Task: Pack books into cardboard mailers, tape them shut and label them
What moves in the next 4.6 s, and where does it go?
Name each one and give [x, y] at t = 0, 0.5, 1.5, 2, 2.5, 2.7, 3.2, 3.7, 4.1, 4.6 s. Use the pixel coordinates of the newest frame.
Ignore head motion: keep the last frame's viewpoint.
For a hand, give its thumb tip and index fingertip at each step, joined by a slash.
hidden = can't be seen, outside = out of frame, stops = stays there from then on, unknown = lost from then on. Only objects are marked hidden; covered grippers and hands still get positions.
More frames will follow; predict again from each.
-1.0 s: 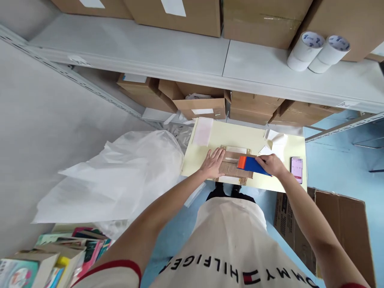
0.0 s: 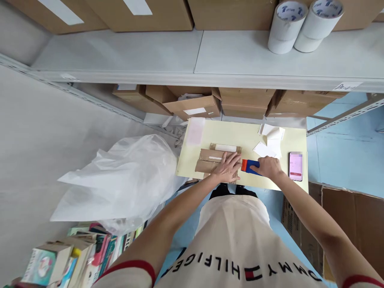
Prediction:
small cardboard mailer box: [217, 162] [217, 160] [217, 165] [220, 148] [220, 157] [221, 158] [220, 163] [224, 170] [227, 162] [227, 152]
blue and orange tape dispenser: [251, 166] [258, 164] [264, 170] stops
left hand: [240, 177]/[243, 164] [242, 178]/[244, 162] [190, 158]/[202, 150] [193, 149]/[206, 149] [203, 154]/[202, 151] [197, 151]/[199, 155] [206, 163]/[206, 153] [212, 182]/[206, 152] [215, 176]/[205, 150] [211, 162]/[201, 145]
right hand: [252, 165]/[262, 165] [260, 167]/[264, 167] [237, 157]/[238, 153] [241, 160]/[237, 155] [232, 166]/[239, 155] [239, 166]/[242, 160] [227, 169]/[229, 164] [244, 177]/[243, 175] [237, 177]/[247, 160] [238, 163]/[246, 146]

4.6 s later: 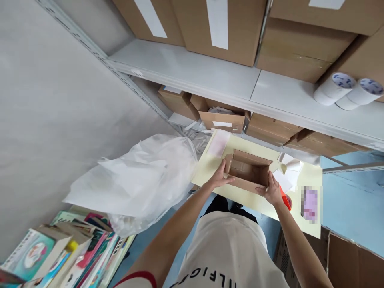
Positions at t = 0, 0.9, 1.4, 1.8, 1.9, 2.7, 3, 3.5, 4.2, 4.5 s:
small cardboard mailer box: [248, 171] [247, 172] [245, 170] [243, 169] [244, 168] [243, 168] [243, 167] [241, 169] [242, 170] [240, 173]
pink book in white wrapping: [218, 143] [216, 143] [247, 149] [250, 168] [249, 170] [244, 167] [243, 169] [243, 166] [243, 167] hidden
left hand: [232, 177]/[225, 158] [210, 148]/[209, 145] [230, 148]/[232, 146] [239, 163]/[242, 162] [241, 165]/[243, 163] [225, 187]/[231, 162] [224, 172]/[227, 168] [223, 168]/[224, 161] [225, 168]/[225, 147] [223, 169]/[230, 155]
right hand: [257, 185]/[268, 170] [253, 184]/[267, 171] [252, 183]/[265, 169] [253, 184]/[264, 169] [253, 185]/[263, 169] [258, 190]/[258, 169] [254, 186]/[254, 175] [254, 180]/[255, 171] [254, 180]/[268, 163] [255, 182]/[257, 168]

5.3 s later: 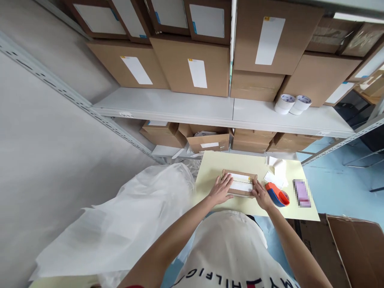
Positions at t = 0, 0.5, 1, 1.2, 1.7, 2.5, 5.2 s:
small cardboard mailer box: [239, 183] [240, 184] [240, 189] [240, 190] [238, 192] [237, 190] [241, 186]
blue and orange tape dispenser: [277, 195] [276, 194] [257, 181] [249, 183] [250, 183] [251, 184] [257, 183]
left hand: [232, 195]/[234, 179] [230, 193]/[234, 180] [230, 198]/[235, 184] [232, 199]/[235, 184] [236, 177]/[237, 176] [242, 178]/[238, 182] [238, 197]/[240, 174]
right hand: [255, 189]/[254, 180] [274, 198]/[275, 197] [266, 175]/[269, 185] [254, 173]/[260, 183] [255, 174]/[262, 183] [256, 175]/[263, 184] [260, 175]/[265, 183]

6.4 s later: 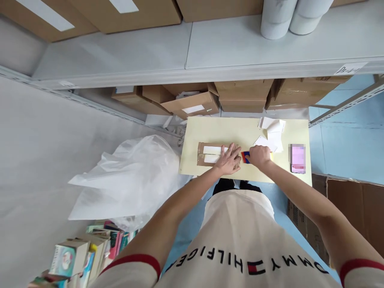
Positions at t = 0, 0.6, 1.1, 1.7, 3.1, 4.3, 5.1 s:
blue and orange tape dispenser: [248, 157] [270, 161] [270, 164] [270, 164] [262, 169] [245, 180] [245, 174]
left hand: [240, 169]/[242, 161] [215, 153]/[206, 142] [198, 153]/[205, 150] [202, 151]/[202, 147] [266, 155]/[265, 158] [253, 165]/[248, 169] [247, 156]/[242, 156]
right hand: [247, 156]/[253, 155] [271, 170]/[269, 165] [231, 172]/[237, 155] [224, 157]/[232, 151] [268, 175]/[264, 176] [247, 188]/[244, 190] [256, 178]/[248, 184]

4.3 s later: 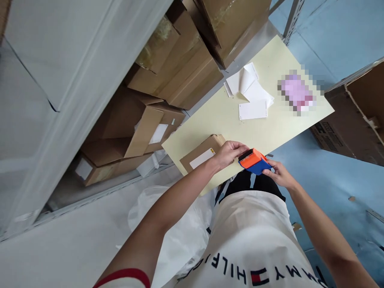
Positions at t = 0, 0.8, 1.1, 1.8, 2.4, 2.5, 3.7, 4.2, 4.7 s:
small cardboard mailer box: [203, 156] [203, 156] [209, 160] [209, 161] [206, 158] [206, 150] [199, 151] stops
blue and orange tape dispenser: [255, 162] [252, 153] [256, 172] [248, 178] [240, 160] [233, 146] [232, 136] [240, 145] hidden
left hand: [249, 146]/[249, 150] [239, 136]/[234, 140] [228, 142]/[226, 145] [225, 144]/[223, 138] [216, 150]/[214, 138] [211, 136]/[206, 126] [204, 145]/[185, 132] [211, 145]/[198, 128] [201, 144]/[180, 133]
right hand: [262, 171]/[261, 172] [264, 152]/[261, 162] [263, 170]/[261, 181] [255, 176]/[253, 186] [246, 158]/[242, 160] [239, 142]/[236, 145] [231, 143]/[226, 131] [244, 156]/[238, 137] unknown

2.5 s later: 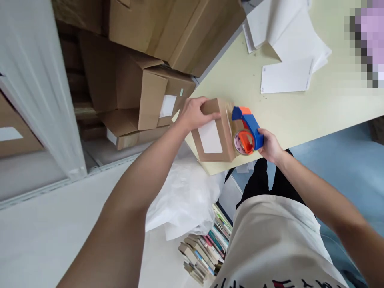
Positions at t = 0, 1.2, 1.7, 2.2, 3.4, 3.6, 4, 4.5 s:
small cardboard mailer box: [214, 131] [206, 131] [203, 130] [204, 128] [201, 126] [202, 124] [203, 124] [194, 131]
blue and orange tape dispenser: [247, 130] [246, 117] [256, 130] hidden [237, 106] [250, 119] [223, 159] [210, 153]
left hand: [220, 114]/[215, 99] [211, 126]/[188, 107] [219, 127]/[203, 103] [207, 125]/[181, 107] [208, 118]/[187, 101] [207, 116]/[187, 101] [203, 114]/[186, 98] [209, 196]/[198, 166]
right hand: [256, 127]/[252, 130] [245, 128]/[240, 109] [261, 146]/[256, 118] unknown

